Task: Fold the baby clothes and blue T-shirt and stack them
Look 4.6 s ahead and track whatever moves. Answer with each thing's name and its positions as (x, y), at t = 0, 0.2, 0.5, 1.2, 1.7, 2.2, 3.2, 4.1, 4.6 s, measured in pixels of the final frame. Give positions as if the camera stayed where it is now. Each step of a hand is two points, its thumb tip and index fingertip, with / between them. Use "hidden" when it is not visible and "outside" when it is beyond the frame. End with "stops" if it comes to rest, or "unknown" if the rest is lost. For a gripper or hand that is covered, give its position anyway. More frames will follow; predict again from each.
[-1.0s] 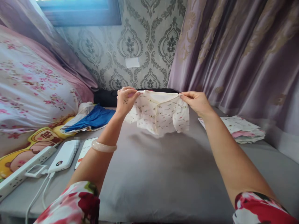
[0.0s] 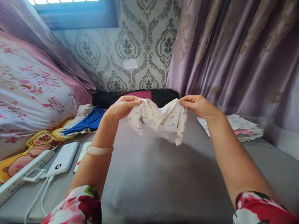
white patterned baby shirt: (159, 119) (161, 123) (159, 120) (160, 122) (162, 119) (161, 134) (158, 147) (157, 140) (157, 140)
left hand: (143, 101)/(143, 104) (144, 102)/(144, 103) (143, 101)/(143, 102) (144, 98)/(143, 100) (143, 99)/(143, 100) (141, 103)/(141, 103) (148, 126)/(148, 126) (146, 121)/(147, 120) (144, 123)/(142, 123)
right hand: (179, 103)/(178, 104) (179, 105)/(176, 105) (180, 104)/(177, 103) (176, 100)/(177, 101) (179, 100)/(179, 101) (183, 104)/(182, 105) (166, 125)/(165, 126) (167, 121)/(165, 121) (170, 123)/(170, 123)

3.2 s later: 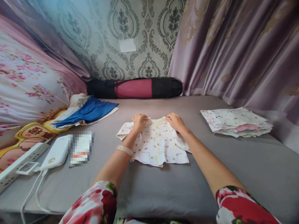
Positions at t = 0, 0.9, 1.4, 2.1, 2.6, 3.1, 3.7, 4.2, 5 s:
white patterned baby shirt: (157, 141) (156, 133) stops
left hand: (147, 118)/(148, 119) (146, 113)/(147, 112) (144, 115)/(141, 116) (126, 125)/(121, 126) (123, 129)/(123, 131) (120, 126)/(121, 123) (126, 125)/(117, 118) (130, 131)/(129, 133) (137, 135)/(133, 137)
right hand: (167, 118)/(166, 119) (168, 114)/(166, 114) (171, 115)/(171, 116) (180, 130)/(184, 133) (187, 140)/(189, 141) (198, 124)/(200, 124) (191, 128)/(196, 122) (185, 133)/(186, 136) (178, 145)/(184, 150)

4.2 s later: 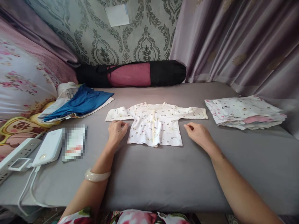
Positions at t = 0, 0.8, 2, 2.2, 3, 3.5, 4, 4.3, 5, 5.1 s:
left hand: (127, 123)/(125, 126) (134, 128)/(130, 130) (156, 140)/(156, 128) (156, 141)/(155, 129) (161, 131)/(158, 121) (160, 128)/(154, 118) (160, 128)/(152, 118) (159, 128)/(151, 118) (159, 128)/(149, 118) (157, 126)/(149, 118)
right hand: (186, 125)/(186, 129) (177, 138)/(184, 144) (162, 136)/(162, 125) (162, 138)/(162, 126) (158, 113)/(161, 107) (164, 103)/(164, 104) (159, 101)/(159, 103) (145, 103)/(144, 103) (147, 104)/(144, 102) (149, 106)/(146, 102)

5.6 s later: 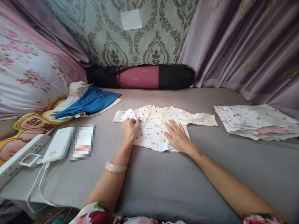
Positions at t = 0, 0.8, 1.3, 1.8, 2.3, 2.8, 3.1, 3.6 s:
left hand: (139, 118)/(138, 123) (142, 119)/(141, 118) (164, 132)/(167, 126) (168, 125)/(166, 126) (182, 121)/(184, 118) (184, 120)/(184, 114) stops
right hand: (166, 132)/(165, 123) (165, 133)/(165, 124) (173, 127)/(170, 121) (178, 125)/(176, 120) (194, 120)/(188, 116) (202, 121)/(198, 117) (204, 123)/(205, 119) (203, 123)/(206, 121)

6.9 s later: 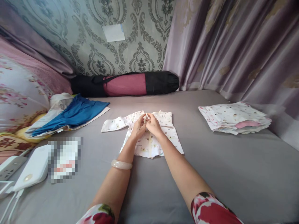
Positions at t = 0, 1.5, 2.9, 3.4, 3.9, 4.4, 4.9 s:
left hand: (146, 123)/(147, 115) (147, 123)/(149, 123) (149, 125)/(148, 120) (139, 119)/(140, 115) (122, 116)/(123, 115) (114, 118)/(115, 117) (107, 123)/(104, 122)
right hand: (148, 122)/(145, 114) (173, 113)/(172, 115) (158, 117)/(163, 112) (149, 115)/(155, 111) (149, 117)/(155, 112) (138, 118)/(141, 112) (136, 119)/(139, 113)

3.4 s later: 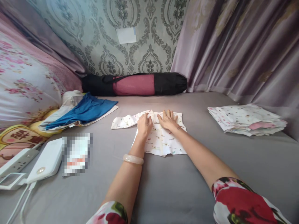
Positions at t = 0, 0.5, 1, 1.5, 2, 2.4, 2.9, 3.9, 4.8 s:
left hand: (149, 117)/(149, 114) (132, 114)/(133, 113) (124, 116)/(124, 115) (117, 120)/(114, 120) (117, 123)/(114, 122) (115, 117)/(114, 116) (123, 103)/(122, 104) (160, 109)/(156, 107) (151, 122)/(150, 114)
right hand: (158, 115)/(164, 111) (158, 116)/(163, 112) (147, 117)/(150, 111) (145, 118)/(148, 112) (144, 118)/(145, 113) (140, 120)/(142, 115) (138, 119)/(141, 114) (166, 112)/(160, 115) (169, 118)/(169, 112)

